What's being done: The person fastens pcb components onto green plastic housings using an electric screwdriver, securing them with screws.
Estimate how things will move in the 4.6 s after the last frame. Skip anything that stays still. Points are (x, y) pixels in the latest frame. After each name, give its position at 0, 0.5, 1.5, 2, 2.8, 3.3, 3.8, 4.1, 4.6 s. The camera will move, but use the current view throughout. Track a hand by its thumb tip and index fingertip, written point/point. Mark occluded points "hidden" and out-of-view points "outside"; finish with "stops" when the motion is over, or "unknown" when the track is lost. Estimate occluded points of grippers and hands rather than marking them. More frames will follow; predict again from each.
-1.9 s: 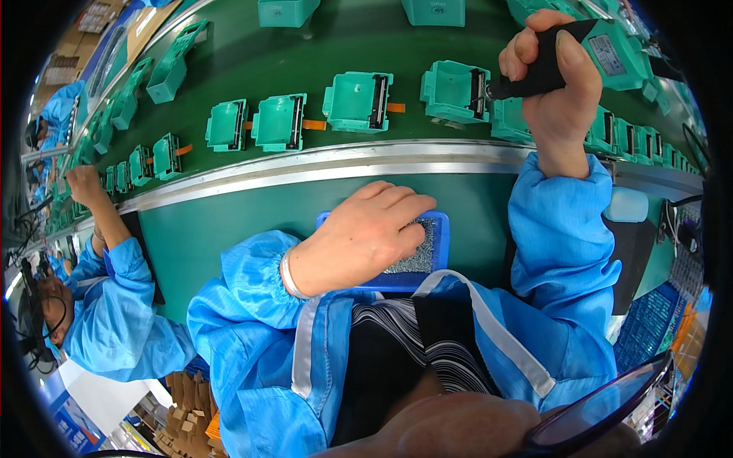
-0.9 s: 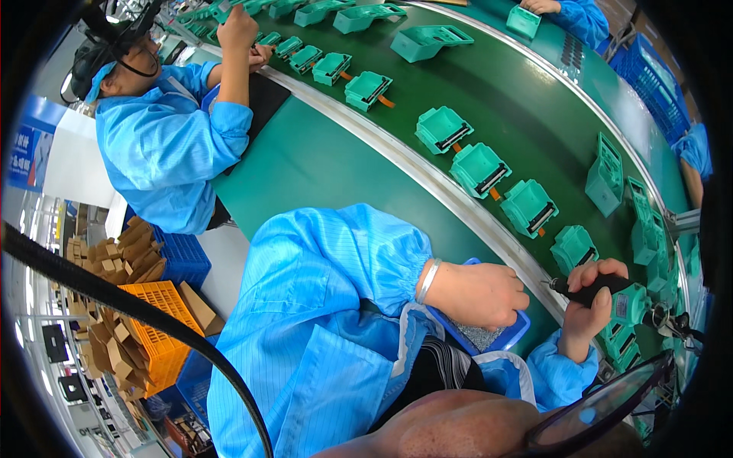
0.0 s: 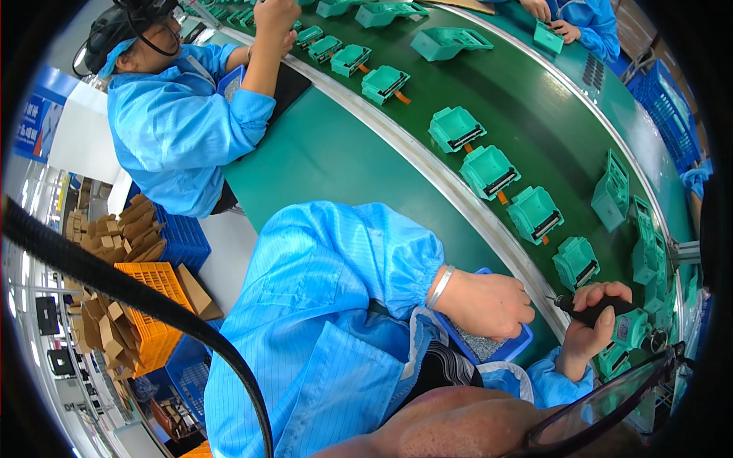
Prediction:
black and green electric screwdriver: (609, 316) (610, 321) (614, 327) (614, 329) (616, 314) (608, 369) (599, 375) (597, 388) (618, 384)
small silver screw: hidden hidden hidden hidden hidden (530, 323) (519, 316) (521, 341) (549, 353)
left hand: (497, 339)/(499, 328) (501, 340)/(501, 330) (507, 346)/(508, 336) (508, 348)/(508, 338) (513, 360)/(514, 350) (519, 317)/(519, 307) (509, 321)/(513, 314) (509, 322)/(512, 319) (514, 352)/(526, 327)
right hand: (609, 315)/(609, 285) (607, 321)/(610, 290) (612, 329)/(614, 298) (612, 329)/(617, 300) (628, 294)/(625, 286) (636, 377)/(630, 342) (615, 384)/(615, 345) (613, 401)/(616, 362) (632, 393)/(633, 355)

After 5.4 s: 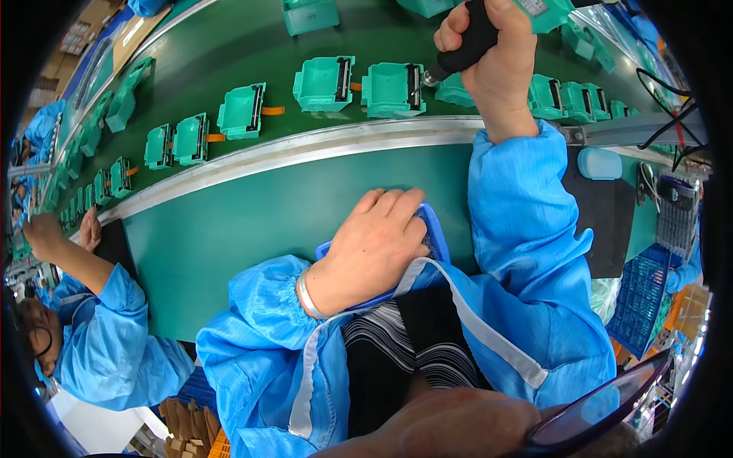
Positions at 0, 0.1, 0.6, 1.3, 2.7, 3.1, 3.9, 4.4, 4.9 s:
black and green electric screwdriver: (490, 23) (485, 25) (486, 38) (542, 94) (530, 35) (528, 38) (525, 41) (522, 38) (555, 51)
left hand: (420, 253)/(412, 234) (424, 254)/(413, 233) (424, 243)/(419, 229) (408, 189)/(395, 178) (414, 212)/(414, 200) (420, 215)/(418, 199) (427, 213)/(424, 194) (431, 218)/(426, 194) (442, 214)/(437, 195)
right hand: outside (493, 1)/(464, 1) (474, 17)/(454, 14) (632, 129)/(510, 61) (537, 9)/(511, 10) (525, 24)/(499, 21) (519, 26)/(495, 16) (516, 26)/(492, 17) (576, 43)/(533, 15)

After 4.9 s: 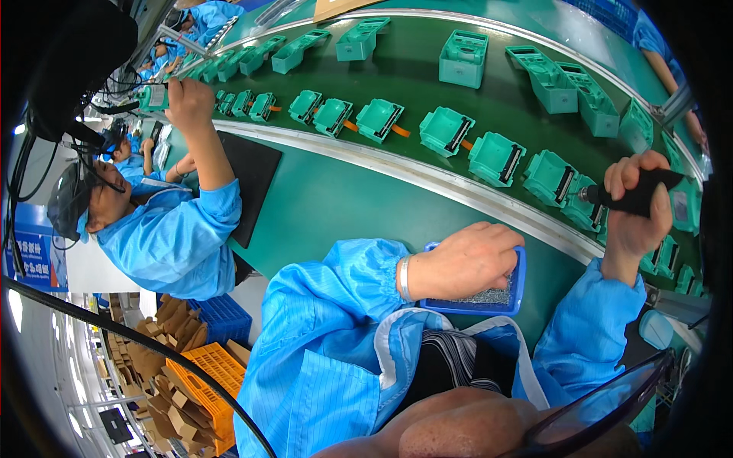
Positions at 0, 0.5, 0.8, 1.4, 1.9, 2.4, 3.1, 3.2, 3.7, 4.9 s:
black and green electric screwdriver: (645, 195) (634, 258) (638, 265) (676, 224) (653, 190) (647, 195) (654, 200) (665, 220) (656, 270) (671, 221)
small silver screw: hidden hidden hidden hidden hidden hidden hidden hidden (549, 262) (610, 229)
left hand: (499, 287)/(503, 270) (517, 267)/(513, 252) (520, 258)/(516, 251) (512, 288)/(525, 270) (501, 284)/(506, 274) (506, 292)/(509, 280) (516, 290)/(516, 278) (515, 283)/(517, 273) (529, 262)/(527, 257) (521, 301)/(531, 282)
right hand: (664, 195)/(642, 155) (668, 311)/(630, 223) (670, 325)/(636, 233) (701, 235)/(678, 181) (667, 176)/(649, 158) (654, 182)/(639, 165) (660, 192)/(644, 163) (678, 223)/(655, 180) (678, 309)/(644, 238) (686, 212)/(669, 188)

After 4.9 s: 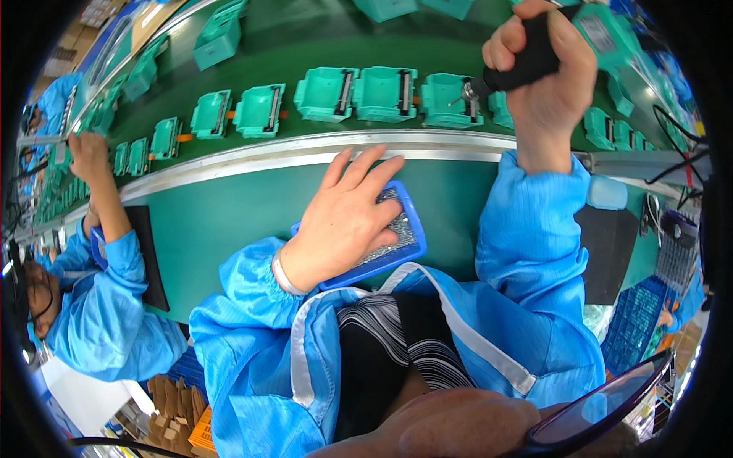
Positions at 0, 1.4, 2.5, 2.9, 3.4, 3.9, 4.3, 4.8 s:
black and green electric screwdriver: (547, 52) (510, 53) (510, 59) (528, 142) (491, 186) (534, 40) (545, 33) (531, 27)
left hand: (394, 236)/(391, 211) (371, 221)/(367, 205) (387, 220)/(378, 200) (396, 213)/(383, 199) (362, 205)/(359, 201) (339, 195)/(341, 131) (376, 155)/(364, 49) (269, 149)/(259, 82)
right hand: (565, 28)/(522, 13) (514, 37)/(482, 28) (532, 40)/(495, 21) (582, 179)/(505, 104) (543, 234)/(454, 136) (568, 6)/outside outside outside

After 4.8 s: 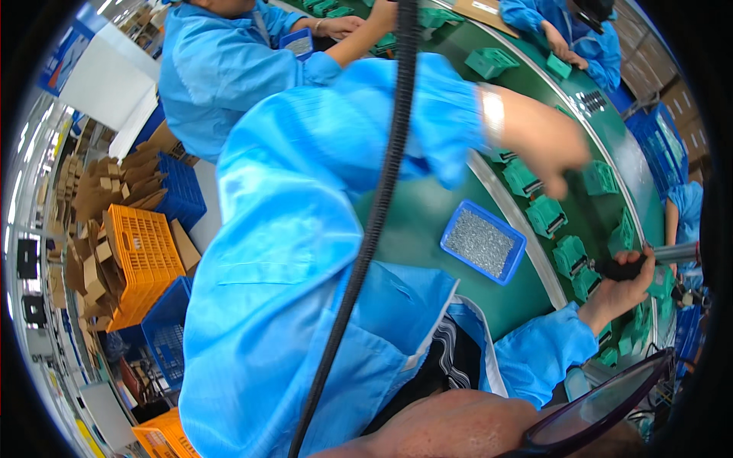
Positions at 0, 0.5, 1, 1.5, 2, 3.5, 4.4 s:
black and green electric screwdriver: (632, 270) (634, 261) (629, 261) (621, 258) (618, 258) (607, 279) (614, 289)
left hand: (549, 194)/(563, 170) (507, 287)/(521, 276) (481, 259)/(497, 249) (491, 256)/(500, 248) (496, 266)/(500, 250) (532, 257)/(530, 252) (505, 278)/(518, 258)
right hand: (652, 260)/(645, 248) (655, 251)/(647, 241) (644, 247)/(636, 241) (634, 243)/(627, 238) (625, 249)/(617, 240) (624, 304)/(618, 261) (629, 282)/(623, 264)

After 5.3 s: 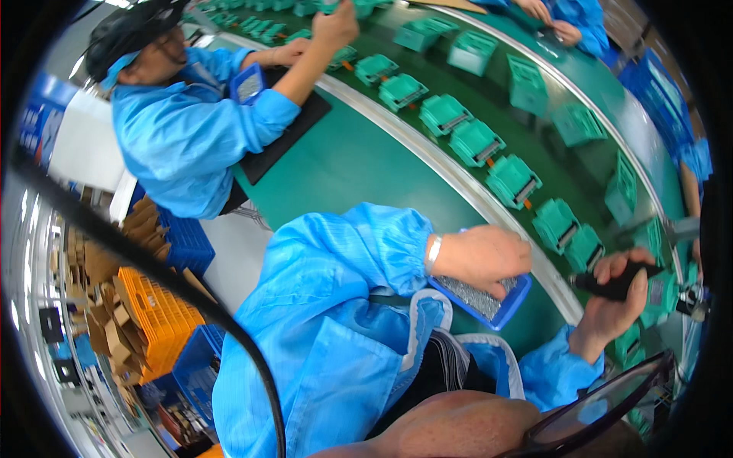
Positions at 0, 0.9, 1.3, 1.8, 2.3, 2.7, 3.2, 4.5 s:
black and green electric screwdriver: (628, 283) (639, 262) (636, 257) (636, 258) (640, 270) (614, 302) (618, 307) (648, 296)
small silver screw: hidden hidden hidden hidden hidden hidden (539, 284) (588, 271)
left hand: (498, 292)/(517, 268) (484, 287)/(490, 277) (488, 286)/(490, 275) (491, 288)/(493, 279) (499, 292)/(503, 283) (519, 294)/(521, 279) (532, 288)/(532, 278) (513, 307)/(520, 293)
right hand: (643, 275)/(635, 248) (653, 248)/(648, 238) (646, 246)/(639, 236) (643, 245)/(637, 234) (650, 264)/(645, 241) (631, 326)/(615, 277) (635, 333)/(623, 280) (662, 305)/(658, 268)

